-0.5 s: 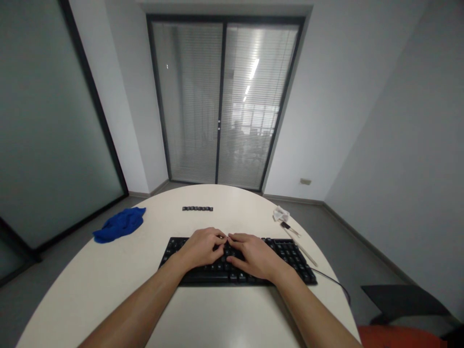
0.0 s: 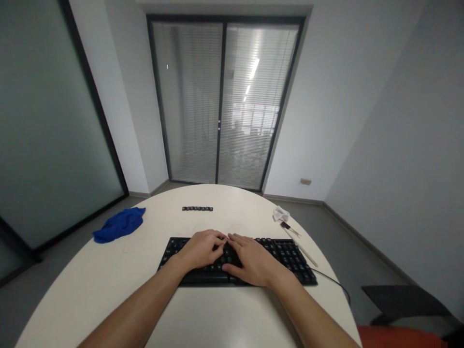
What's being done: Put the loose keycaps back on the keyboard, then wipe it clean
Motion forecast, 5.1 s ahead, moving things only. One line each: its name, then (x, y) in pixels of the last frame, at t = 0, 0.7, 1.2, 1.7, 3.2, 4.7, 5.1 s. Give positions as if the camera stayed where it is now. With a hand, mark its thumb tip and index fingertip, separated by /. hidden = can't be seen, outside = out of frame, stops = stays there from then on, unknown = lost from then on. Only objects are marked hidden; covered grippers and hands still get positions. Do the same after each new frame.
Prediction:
black keycap: (211, 209) (211, 209) (211, 209) (211, 209) (222, 235) (225, 238) (227, 240)
left hand: (224, 246)/(229, 247) (226, 242)/(227, 238) (226, 254)/(222, 235) (209, 211)/(213, 205) (222, 237)/(225, 233) (224, 239)/(226, 237) (226, 241)/(228, 246)
right hand: (223, 270)/(225, 239) (229, 278)/(230, 237) (234, 271)/(236, 236) (236, 266)/(237, 238) (233, 248)/(230, 236) (233, 248)/(228, 241) (233, 249)/(227, 246)

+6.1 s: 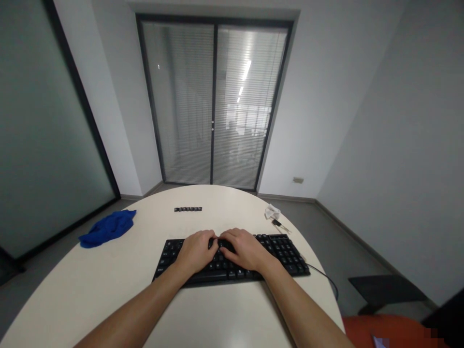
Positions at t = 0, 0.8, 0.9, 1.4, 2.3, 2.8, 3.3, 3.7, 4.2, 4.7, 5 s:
black keycap: (200, 209) (200, 209) (200, 209) hidden hidden (206, 233) (208, 234) (210, 235) stops
left hand: (215, 240)/(216, 241) (214, 237)/(214, 233) (212, 232)/(212, 226) (203, 218)/(207, 209) (205, 213)/(207, 215) (207, 234)/(211, 229) (210, 237)/(213, 234) (211, 238)/(214, 236) stops
right hand: (222, 249)/(219, 241) (222, 250)/(219, 239) (222, 250)/(219, 238) (222, 250)/(219, 238) (222, 250)/(219, 238) (222, 248)/(219, 238) (222, 239)/(218, 237) (220, 240)/(212, 234) stops

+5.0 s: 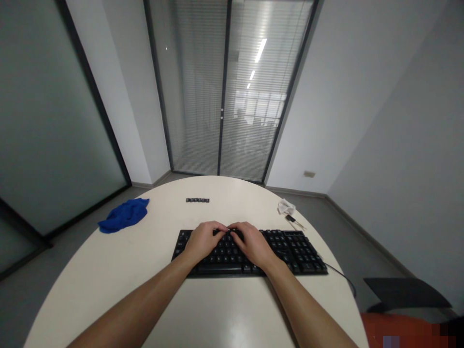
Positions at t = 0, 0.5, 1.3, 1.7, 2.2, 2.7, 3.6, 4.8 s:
black keycap: (207, 200) (207, 200) (207, 200) (207, 200) (207, 200) (207, 200) (215, 228) (218, 232)
left hand: (224, 232)/(229, 232) (219, 231)/(226, 230) (216, 238)/(229, 234) (216, 238)/(227, 235) (210, 219)/(214, 215) (207, 203)/(211, 199) (217, 229)/(220, 225) (217, 232)/(222, 231)
right hand: (233, 234)/(227, 229) (237, 237)/(226, 233) (231, 245)/(224, 234) (218, 257)/(224, 232) (225, 248)/(226, 236) (229, 242)/(227, 234) (226, 245)/(226, 233) (225, 249)/(221, 232)

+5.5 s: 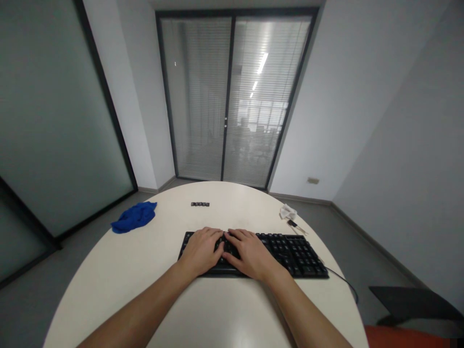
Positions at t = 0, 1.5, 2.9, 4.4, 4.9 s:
black keycap: (207, 204) (207, 204) hidden (214, 232) (214, 233)
left hand: (222, 243)/(226, 235) (220, 247)/(225, 237) (209, 207)/(212, 211) (213, 233)/(218, 232) (210, 234)/(219, 233)

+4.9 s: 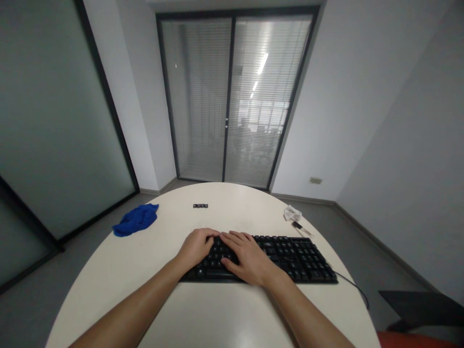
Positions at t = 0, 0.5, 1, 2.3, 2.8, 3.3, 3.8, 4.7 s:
black keycap: (206, 206) (206, 206) (206, 206) (206, 206) (206, 206) (206, 206) (208, 213) (213, 231)
left hand: (212, 237)/(222, 236) (216, 236)/(221, 234) (216, 235)/(220, 233) (207, 242)/(221, 238) (206, 244)/(221, 239) (206, 218)/(210, 213) (207, 207)/(211, 206) (214, 233)/(216, 229)

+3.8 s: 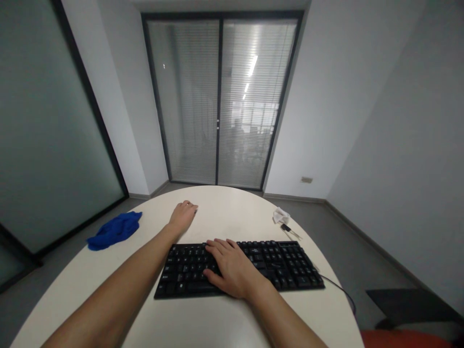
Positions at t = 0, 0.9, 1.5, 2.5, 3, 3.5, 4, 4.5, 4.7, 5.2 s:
black keycap: (193, 220) (196, 239) (196, 244) (193, 244) (193, 246) (194, 245) (194, 244) (194, 244) (194, 244) hidden
left hand: (194, 213)/(199, 211) (198, 241)/(201, 236) (197, 246)/(200, 243) (194, 245)/(198, 237) (195, 246)/(199, 245) (195, 244)/(200, 243) (196, 244)/(200, 242) (196, 244)/(202, 243) (196, 245)/(202, 244) (191, 253)/(201, 248)
right hand: (204, 273)/(204, 249) (206, 273)/(204, 253) (202, 273)/(201, 246) (197, 277)/(196, 246) (197, 278)/(196, 246) (200, 275)/(196, 244) (201, 274)/(197, 242) (201, 273)/(195, 245) stops

